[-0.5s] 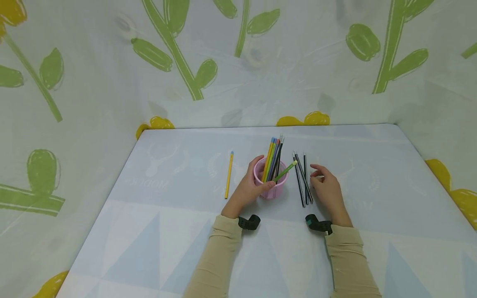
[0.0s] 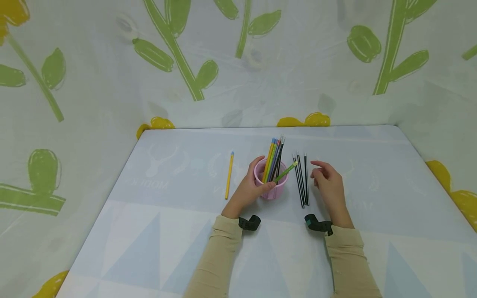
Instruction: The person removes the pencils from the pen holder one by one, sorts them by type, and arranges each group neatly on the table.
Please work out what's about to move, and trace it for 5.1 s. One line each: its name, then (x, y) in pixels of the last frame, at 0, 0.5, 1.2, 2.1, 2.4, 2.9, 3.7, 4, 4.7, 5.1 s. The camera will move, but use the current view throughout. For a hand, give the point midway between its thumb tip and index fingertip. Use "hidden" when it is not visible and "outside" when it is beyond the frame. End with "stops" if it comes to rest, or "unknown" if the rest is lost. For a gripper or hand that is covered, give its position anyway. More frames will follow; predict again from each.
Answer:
right hand: (314, 165) (307, 165) (288, 173) (289, 168) (285, 167) stops

